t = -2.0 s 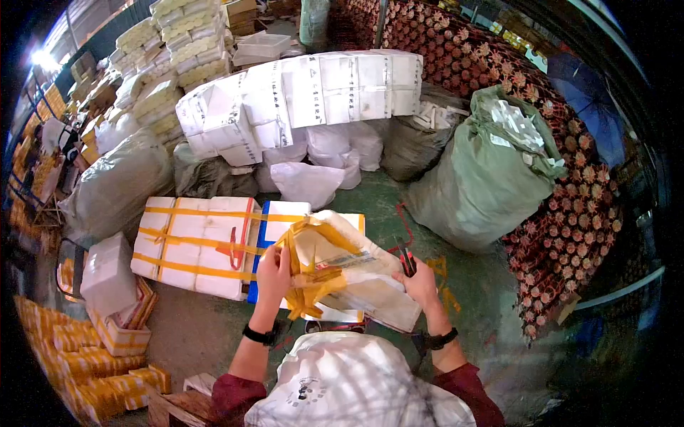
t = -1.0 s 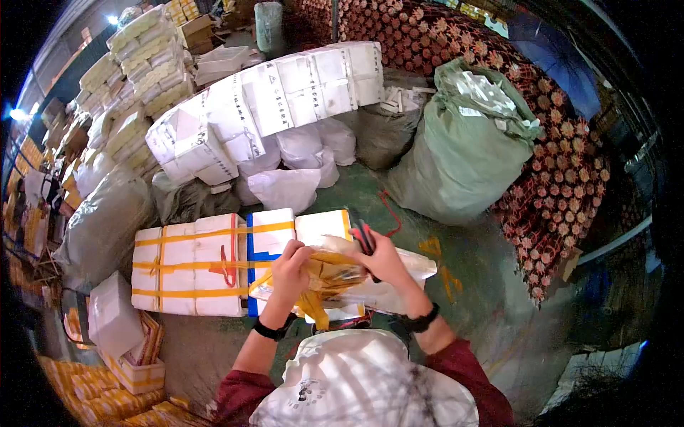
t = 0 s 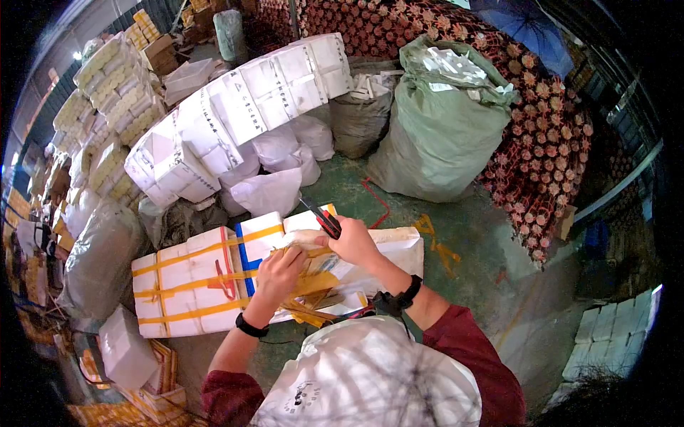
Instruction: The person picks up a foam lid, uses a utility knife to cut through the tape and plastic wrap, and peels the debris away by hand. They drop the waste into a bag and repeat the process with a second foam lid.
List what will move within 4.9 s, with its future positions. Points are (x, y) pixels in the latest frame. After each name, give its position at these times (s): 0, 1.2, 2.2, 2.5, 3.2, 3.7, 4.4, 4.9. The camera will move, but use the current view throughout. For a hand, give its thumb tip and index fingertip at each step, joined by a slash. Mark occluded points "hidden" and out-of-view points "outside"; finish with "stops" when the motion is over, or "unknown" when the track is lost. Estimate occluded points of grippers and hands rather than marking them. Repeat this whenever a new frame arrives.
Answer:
stained white foam lid: (366, 265) (350, 260) (320, 282) (321, 290) (318, 295) (306, 281) (308, 272) (312, 258)
red and black utility knife: (327, 222) (336, 218) (381, 242) (392, 252) (407, 266) (417, 261) (327, 274) (337, 260)
tangle of yellow tape and plastic wrap: (312, 284) (310, 288) (280, 302) (284, 308) (292, 318) (275, 301) (302, 285) (313, 276)
left hand: (299, 267)/(304, 255) (293, 257)/(284, 241) (245, 304)/(247, 307) (242, 330)/(244, 332) (287, 295)/(280, 307) (269, 296)/(271, 306) (307, 275)/(299, 280) (306, 265)/(301, 271)
right hand: (316, 240)/(331, 229) (320, 238)/(329, 221) (368, 255)/(376, 243) (379, 263)/(386, 254) (386, 278)/(394, 264) (397, 265)/(406, 254) (320, 286)/(333, 285) (332, 273)/(343, 274)

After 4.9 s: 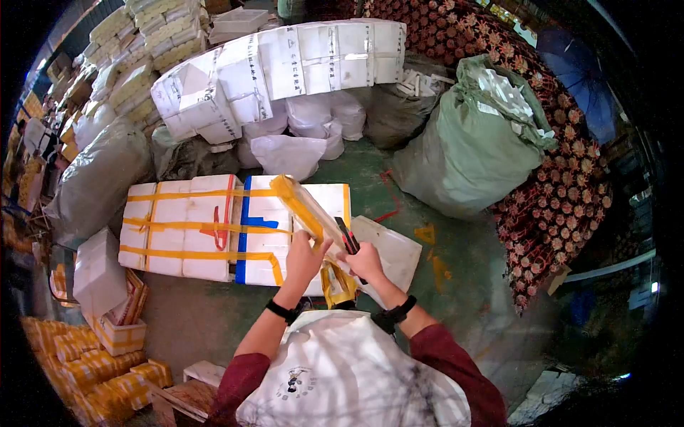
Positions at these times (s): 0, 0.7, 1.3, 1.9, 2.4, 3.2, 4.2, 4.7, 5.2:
stained white foam lid: (326, 233) (350, 255) (347, 259) (352, 260) (363, 244) (363, 251) (376, 257) (400, 265) (395, 254)
red and black utility knife: (349, 241) (364, 250) (365, 253) (372, 255) (384, 238) (387, 246) (399, 251) (390, 266) (414, 264)
tangle of yellow tape and plastic wrap: (321, 251) (331, 260) (335, 262) (338, 260) (343, 238) (344, 250) (342, 244) (343, 252) (340, 253)
left hand: (319, 238)/(311, 243) (327, 257)/(323, 259) (336, 242)/(331, 241) (336, 253)/(331, 251) (340, 242)/(334, 248) (344, 243)/(339, 247) (336, 243)/(333, 249) (340, 235)/(324, 236) (340, 253)/(339, 263)
right hand: (341, 253)/(351, 257) (359, 265)/(369, 266) (355, 267)/(363, 270) (360, 268)/(371, 272) (367, 250)/(375, 250) (372, 258)/(379, 259) (384, 266)/(393, 265) (381, 276)/(392, 274) (398, 277)/(401, 273)

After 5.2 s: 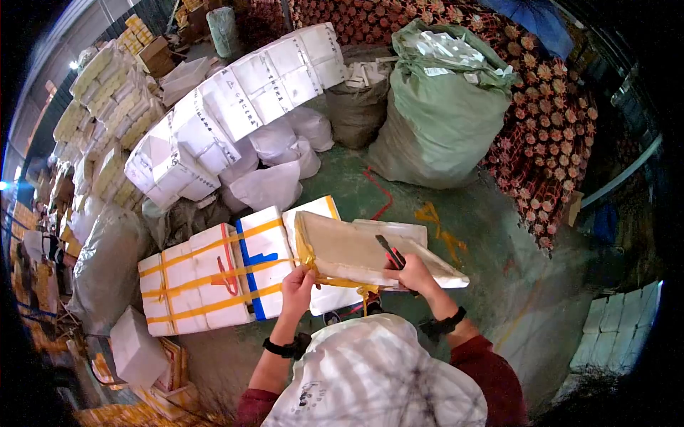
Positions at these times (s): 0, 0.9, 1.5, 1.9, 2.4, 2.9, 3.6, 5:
stained white foam lid: (369, 254) (377, 276) (382, 272) (368, 260) (338, 261) (352, 260) (361, 273) (354, 292)
red and black utility knife: (394, 256) (348, 271) (350, 267) (395, 247) (387, 252) (416, 247) (376, 246) (361, 270)
tangle of yellow tape and plastic wrap: (315, 269) (321, 282) (314, 274) (321, 273) (304, 267) (319, 276) (316, 241) (305, 281)
left hand: (313, 270)/(316, 279) (315, 298)/(314, 303) (331, 285)/(327, 291) (308, 296)/(312, 301) (299, 263)/(303, 266) (307, 253)/(313, 252) (324, 266)/(324, 268) (297, 261)/(293, 267)
right hand: (381, 274)/(385, 268) (339, 288)/(348, 288) (342, 282)/(349, 281) (378, 253)/(380, 252) (366, 268)/(369, 262) (402, 264)/(398, 261) (360, 269)/(368, 261) (356, 292)/(360, 283)

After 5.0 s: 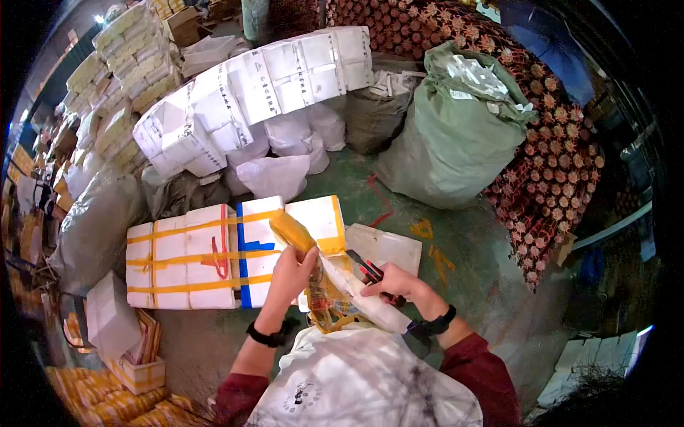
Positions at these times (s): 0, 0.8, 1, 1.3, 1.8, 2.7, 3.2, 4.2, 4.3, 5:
stained white foam lid: (361, 294) (356, 299) (356, 284) (366, 275) (358, 277) (353, 275) (353, 285) (350, 280) (353, 278) (342, 256)
red and black utility knife: (372, 273) (371, 281) (382, 266) (388, 253) (335, 239) (332, 236) (338, 253) (324, 248) (332, 245) (362, 232)
tangle of yellow tape and plastic wrap: (316, 275) (312, 282) (320, 281) (330, 280) (321, 278) (315, 278) (314, 290) (310, 288) (310, 285) (323, 270)
left hand: (313, 254)/(306, 260) (308, 264)/(302, 276) (310, 255)/(309, 263) (312, 255)/(317, 255) (308, 256)/(313, 257) (278, 237)/(283, 248) (275, 266)/(280, 278) (273, 255)/(277, 267) (277, 254)/(282, 266) (297, 270)/(297, 281)
right hand: (365, 293)/(368, 285) (370, 302)/(372, 294) (378, 290)/(380, 281) (387, 274)/(389, 266) (325, 257)/(339, 261) (324, 252)/(338, 257) (327, 275)/(345, 278) (320, 269)/(337, 272) (325, 266)/(340, 269) (342, 251)/(352, 248)

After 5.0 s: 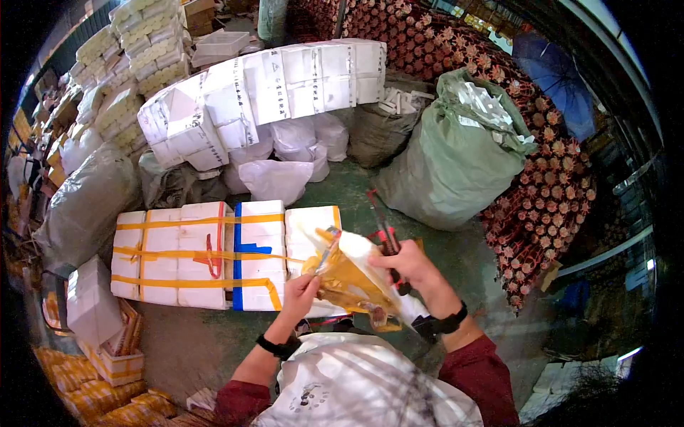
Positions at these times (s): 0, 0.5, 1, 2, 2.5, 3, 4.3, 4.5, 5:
stained white foam lid: (369, 267) (385, 222) (388, 231) (381, 221) (390, 219) (390, 214) (409, 220) (402, 211) (392, 207)
red and black utility knife: (390, 246) (465, 241) (476, 250) (478, 268) (482, 258) (499, 267) (510, 254) (502, 281) (499, 289)
tangle of yellow tape and plastic wrap: (342, 280) (335, 257) (316, 245) (312, 234) (318, 230) (314, 243) (331, 247) (334, 246) (300, 251)
left hand: (316, 277)/(314, 289) (304, 292)/(307, 301) (267, 270)/(268, 275) (297, 258)/(304, 247) (331, 265)/(345, 259) (356, 303)/(357, 275) (370, 228)/(371, 227) (343, 237)/(342, 235) (274, 229)/(274, 230)
right hand: (370, 262)/(378, 260) (453, 239)/(452, 240) (476, 239)/(469, 240) (488, 246)/(480, 241) (490, 245)/(480, 241) (503, 255)/(497, 248) (505, 253)/(498, 255) (509, 262)/(503, 263) (514, 268)/(505, 273)

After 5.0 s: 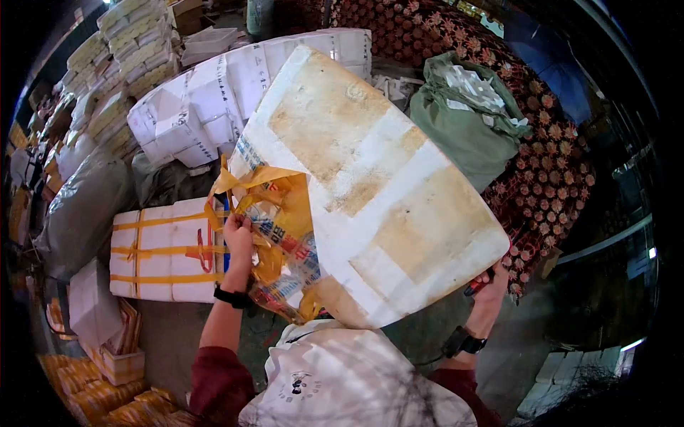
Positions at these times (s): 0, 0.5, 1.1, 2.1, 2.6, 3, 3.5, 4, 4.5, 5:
stained white foam lid: (363, 192) (346, 188) (362, 207) (453, 243) (405, 207) (343, 222) (337, 332) (383, 416) outside hidden
red and black utility knife: (483, 279) (485, 286) hidden (599, 296) (527, 246) (435, 197) (354, 364) (398, 422) outside hidden
tangle of yellow tape and plastic wrap: (273, 240) (205, 230) (226, 262) (307, 218) (164, 267) (217, 386) outside outside outside outside
left hand: (247, 219)/(246, 219) (158, 228)/(160, 231) (253, 212)/(233, 193) (281, 195)/(279, 198) (145, 308)/(144, 304) outside/(207, 425) outside outside outside outside
right hand: (499, 255)/(489, 260) (506, 258)/(495, 267) (520, 262)/(507, 265) (580, 318)/(580, 310) (533, 231)/(527, 222) (419, 214)/(413, 205) (358, 369)/(354, 362) (403, 426)/(399, 418) outside unknown

